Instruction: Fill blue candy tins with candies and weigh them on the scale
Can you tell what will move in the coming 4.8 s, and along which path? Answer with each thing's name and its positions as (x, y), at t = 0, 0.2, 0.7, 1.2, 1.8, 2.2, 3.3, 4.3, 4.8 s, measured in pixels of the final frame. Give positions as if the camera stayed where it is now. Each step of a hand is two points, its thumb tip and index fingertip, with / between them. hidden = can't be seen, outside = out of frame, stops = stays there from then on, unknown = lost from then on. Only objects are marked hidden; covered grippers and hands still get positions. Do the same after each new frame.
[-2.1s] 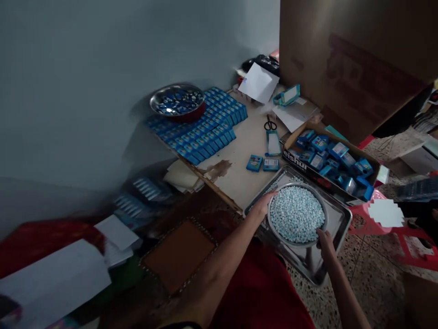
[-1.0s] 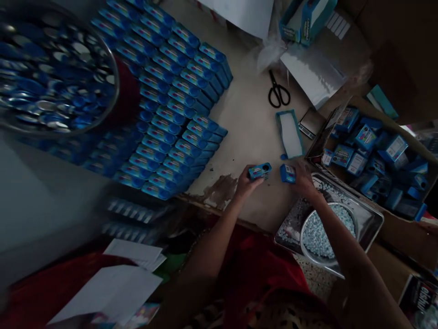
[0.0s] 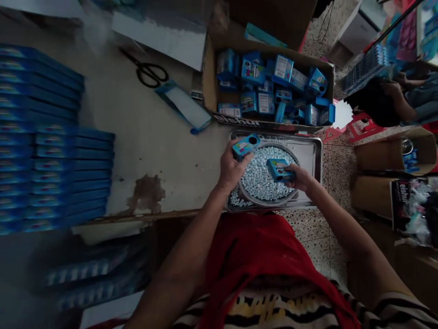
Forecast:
blue candy tin: (246, 146) (260, 146) (261, 165) (236, 171) (247, 167) (256, 170) (248, 167) (255, 171) (253, 163)
blue candy tin: (279, 170) (278, 181) (268, 179) (240, 182) (251, 176) (257, 179) (251, 178) (256, 181) (256, 175)
left hand: (251, 154)/(243, 143) (263, 154)/(256, 141) (272, 172)/(269, 162) (251, 186)/(245, 165) (251, 182)/(242, 164) (255, 184)/(252, 165) (251, 184)/(243, 164) (253, 186)/(254, 167) (254, 181)/(251, 161)
right hand: (283, 170)/(282, 171) (285, 178)/(282, 172) (276, 172)/(267, 164) (279, 172)/(279, 167) (275, 160)/(278, 161) (286, 158)/(280, 168) (261, 180)/(260, 163) (274, 158)/(259, 160) (270, 187)/(269, 172)

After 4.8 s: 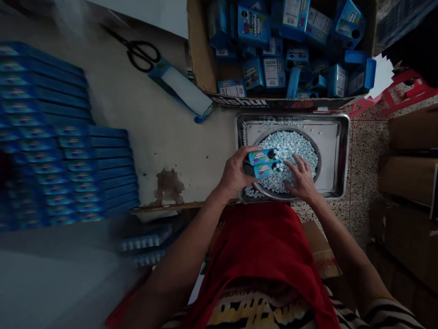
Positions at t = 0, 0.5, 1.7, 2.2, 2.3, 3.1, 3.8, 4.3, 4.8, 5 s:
blue candy tin: (261, 157) (262, 166) (262, 165) (262, 162) (268, 170) (269, 170) (271, 162) stops
blue candy tin: (266, 170) (266, 178) (265, 177) (267, 176) (272, 184) (274, 183) (276, 174) stops
left hand: (266, 175)/(260, 152) (269, 184)/(260, 160) (269, 181)/(266, 158) (271, 185)/(264, 156) (272, 189)/(268, 162) (269, 188)/(269, 165) (274, 180)/(270, 158) (278, 187)/(272, 160) (280, 185)/(272, 159) (276, 182)/(272, 161)
right hand: (285, 179)/(283, 162) (293, 151)/(295, 153) (282, 165)/(279, 180) (279, 165)/(279, 149) (275, 165)/(273, 148) (297, 147)/(290, 162) (302, 157)/(298, 174) (312, 154)/(315, 154) (319, 141)/(310, 152) (301, 146)/(293, 156)

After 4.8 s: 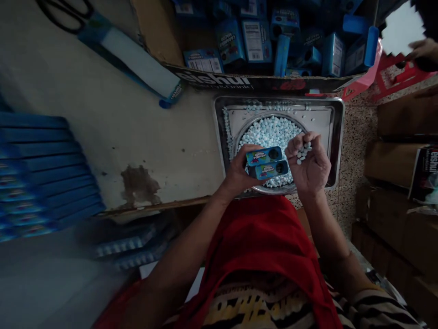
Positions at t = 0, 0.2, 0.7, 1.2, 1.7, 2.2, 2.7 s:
blue candy tin: (264, 156) (264, 157) (256, 158) (255, 161) (260, 160) (259, 155) (263, 157)
blue candy tin: (270, 170) (269, 171) (261, 171) (260, 177) (264, 173) (265, 167) (268, 171)
left hand: (273, 180)/(263, 151) (268, 177)/(263, 153) (261, 175)/(254, 151) (259, 189)/(254, 156) (254, 180)/(258, 154) (268, 174)/(256, 149) (267, 178)/(264, 153)
right hand: (319, 130)/(307, 144) (297, 136)/(288, 148) (304, 149)/(281, 154) (269, 159)/(267, 151) (297, 128)/(292, 149) (309, 129)/(296, 155) (299, 117)/(293, 142)

